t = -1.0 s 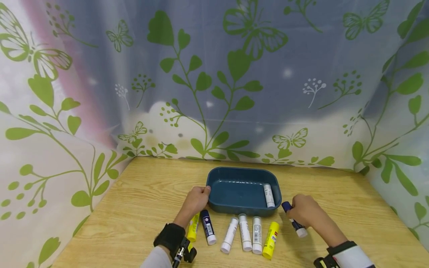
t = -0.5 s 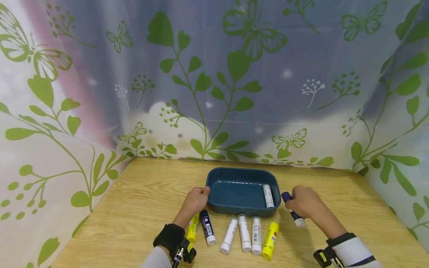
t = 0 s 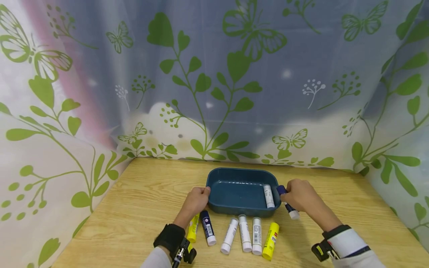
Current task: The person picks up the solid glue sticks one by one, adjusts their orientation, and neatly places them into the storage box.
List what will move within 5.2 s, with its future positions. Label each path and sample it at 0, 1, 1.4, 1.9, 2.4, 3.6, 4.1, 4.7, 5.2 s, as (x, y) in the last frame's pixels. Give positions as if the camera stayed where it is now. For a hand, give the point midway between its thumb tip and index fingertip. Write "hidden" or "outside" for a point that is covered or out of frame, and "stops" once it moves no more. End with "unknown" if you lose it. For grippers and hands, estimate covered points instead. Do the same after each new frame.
dark blue glue stick: (288, 203) (278, 187) (274, 183) (267, 181) (263, 186) (260, 193) (262, 195) stops
right hand: (282, 195) (275, 182) (269, 178) (263, 175) (261, 174) (257, 183) stops

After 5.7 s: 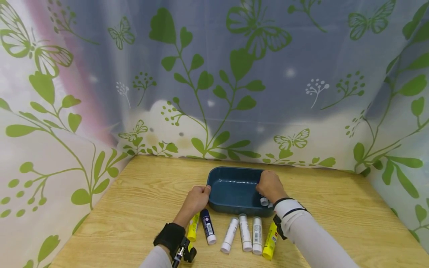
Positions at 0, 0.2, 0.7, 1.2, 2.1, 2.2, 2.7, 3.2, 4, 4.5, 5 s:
right hand: (259, 183) (260, 183) (259, 181) (258, 183) (259, 184) (259, 184) (260, 184) (260, 177) (267, 172) (267, 180) (270, 197)

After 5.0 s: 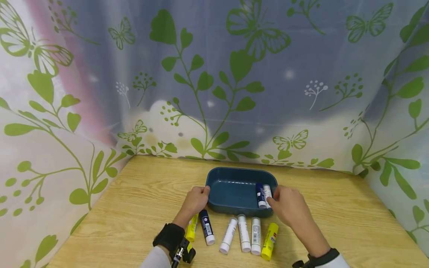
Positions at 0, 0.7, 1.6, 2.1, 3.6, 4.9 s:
right hand: (269, 197) (273, 217) (267, 227) stops

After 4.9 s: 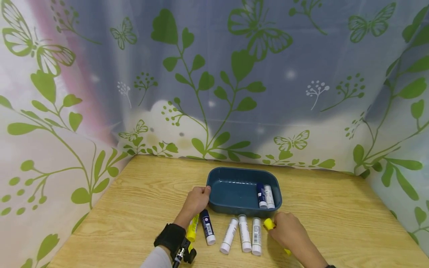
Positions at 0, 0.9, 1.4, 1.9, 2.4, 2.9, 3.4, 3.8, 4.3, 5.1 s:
yellow glue stick: (278, 237) (277, 230) (275, 227) (273, 220) (271, 212) (269, 207) (267, 204) (268, 202) (267, 194) (265, 185)
right hand: (270, 226) (268, 221) (266, 218) (266, 213) (264, 205) (262, 201) (260, 198) (260, 197) (261, 188) (257, 177)

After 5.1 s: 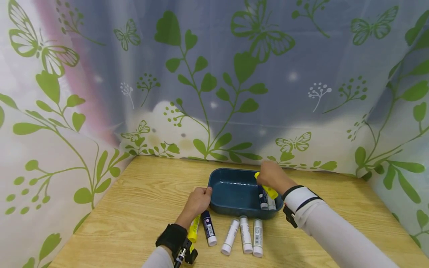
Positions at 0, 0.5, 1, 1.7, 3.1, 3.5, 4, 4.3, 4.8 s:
yellow glue stick: (267, 186) (266, 184) (262, 186) (259, 191) (258, 196) stops
right hand: (259, 178) (260, 176) (258, 177) (255, 180) (253, 185) stops

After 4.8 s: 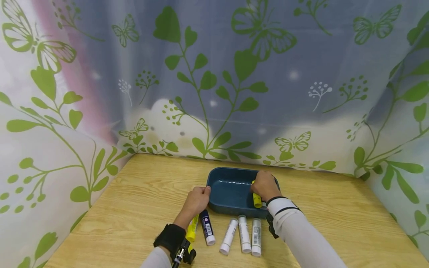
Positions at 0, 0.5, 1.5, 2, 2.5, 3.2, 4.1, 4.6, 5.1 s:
yellow glue stick: (257, 195) (256, 195) (254, 196) (254, 196) (254, 196) (254, 197) (251, 195) (245, 195) (245, 195)

